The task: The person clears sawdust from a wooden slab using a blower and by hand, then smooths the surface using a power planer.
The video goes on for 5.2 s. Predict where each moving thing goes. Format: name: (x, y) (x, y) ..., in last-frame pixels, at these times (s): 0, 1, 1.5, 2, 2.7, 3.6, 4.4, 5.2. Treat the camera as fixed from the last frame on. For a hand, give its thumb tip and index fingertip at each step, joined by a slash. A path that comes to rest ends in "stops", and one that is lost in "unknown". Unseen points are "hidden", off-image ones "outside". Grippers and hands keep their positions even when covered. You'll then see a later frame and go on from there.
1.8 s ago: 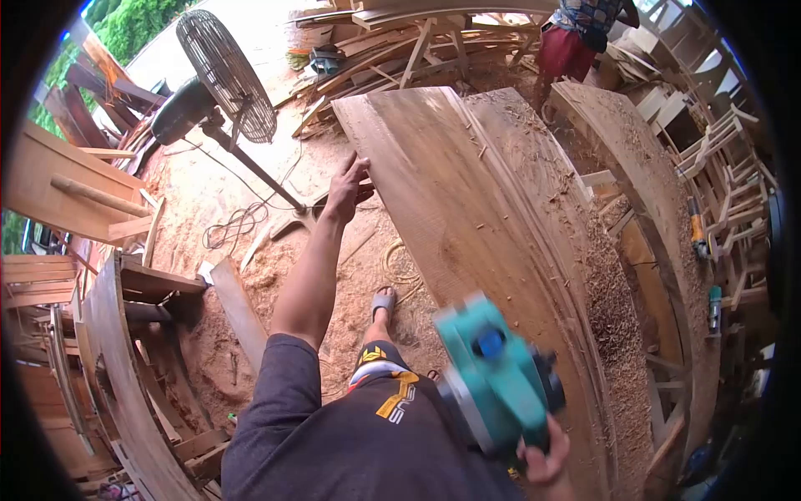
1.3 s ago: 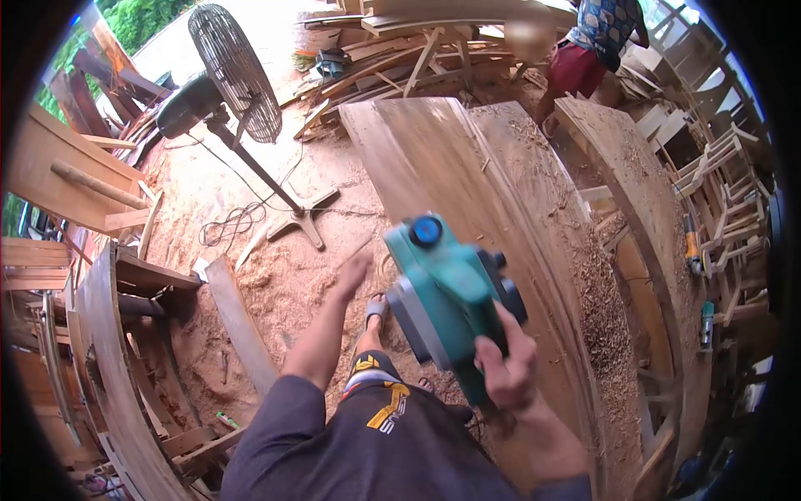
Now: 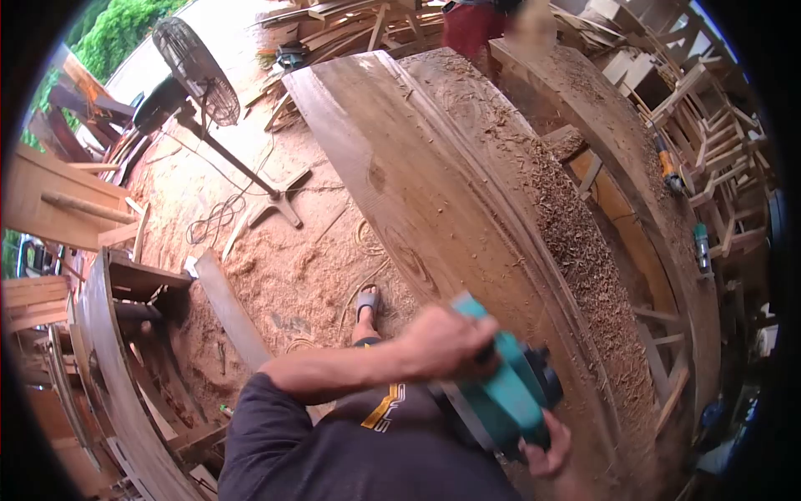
teal electric power planer: (503, 386) (306, 132) (278, 67) (439, 292) (315, 122) (443, 290) (397, 238) (281, 68)
black power cord: hidden (318, 242) (328, 183) hidden hidden hidden hidden hidden
left hand: (485, 355)/(470, 329) (351, 335)/(348, 346) (317, 239)/(320, 248) (410, 266)/(416, 232) (269, 156)/(281, 156) (314, 136)/(308, 132) (339, 254)/(340, 261) (309, 268)/(310, 267)
right hand: (519, 442)/(533, 402) (313, 112)/(321, 103) (272, 50)/(280, 42) (455, 359)/(466, 321) (311, 123)/(322, 117) (439, 341)/(448, 324) (401, 277)/(414, 261) (261, 45)/(275, 51)

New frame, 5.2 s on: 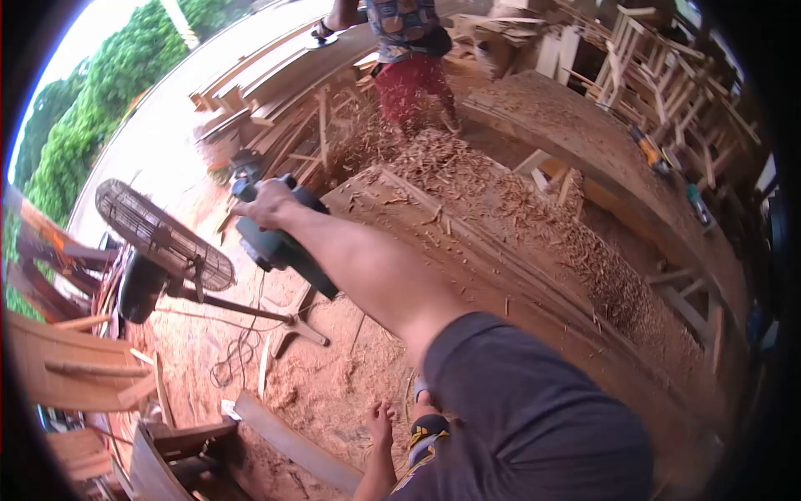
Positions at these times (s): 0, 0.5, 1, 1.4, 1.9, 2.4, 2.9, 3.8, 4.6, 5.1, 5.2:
teal electric power planer: (278, 232) (540, 407) outside outside outside hidden hidden hidden hidden hidden hidden
left hand: (382, 405)/(380, 402) (292, 290)/(288, 278) (622, 432)/(642, 405) (662, 440)/(677, 415) (683, 488)/(698, 472) unknown
right hand: (242, 211)/(261, 211) (540, 452)/(539, 424) outside outside unknown

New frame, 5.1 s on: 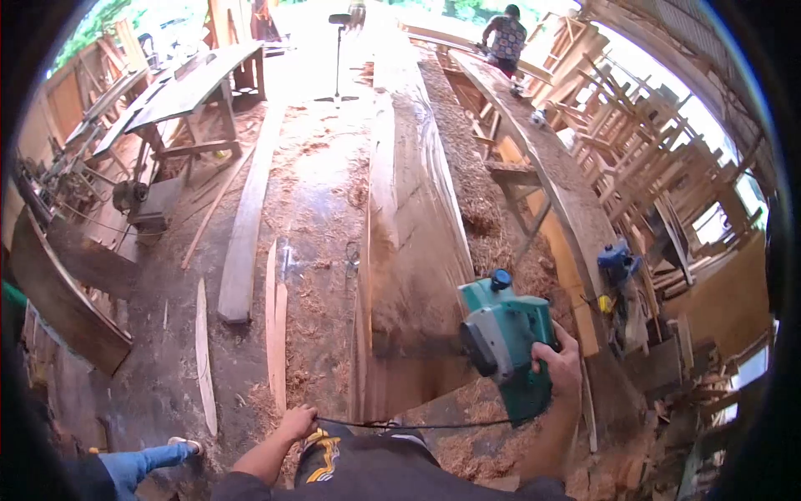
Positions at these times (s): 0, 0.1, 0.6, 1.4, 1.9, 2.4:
teal electric power planer: (509, 341) (526, 328) (521, 312) (517, 323) (516, 323) (509, 363)
black power cord: (407, 426) (427, 426) (442, 415) (445, 408) (457, 402) (445, 421)
left hand: (322, 427)/(321, 418) (324, 438)/(324, 430) (363, 461)/(358, 459) (378, 424)/(376, 419) (373, 429)/(369, 422) (364, 408)/(361, 402)
right hand: (536, 345)/(535, 323) (547, 330)/(547, 310) (540, 311)/(541, 305) (543, 325)/(547, 308) (542, 326)/(556, 315) (459, 366)/(495, 348)

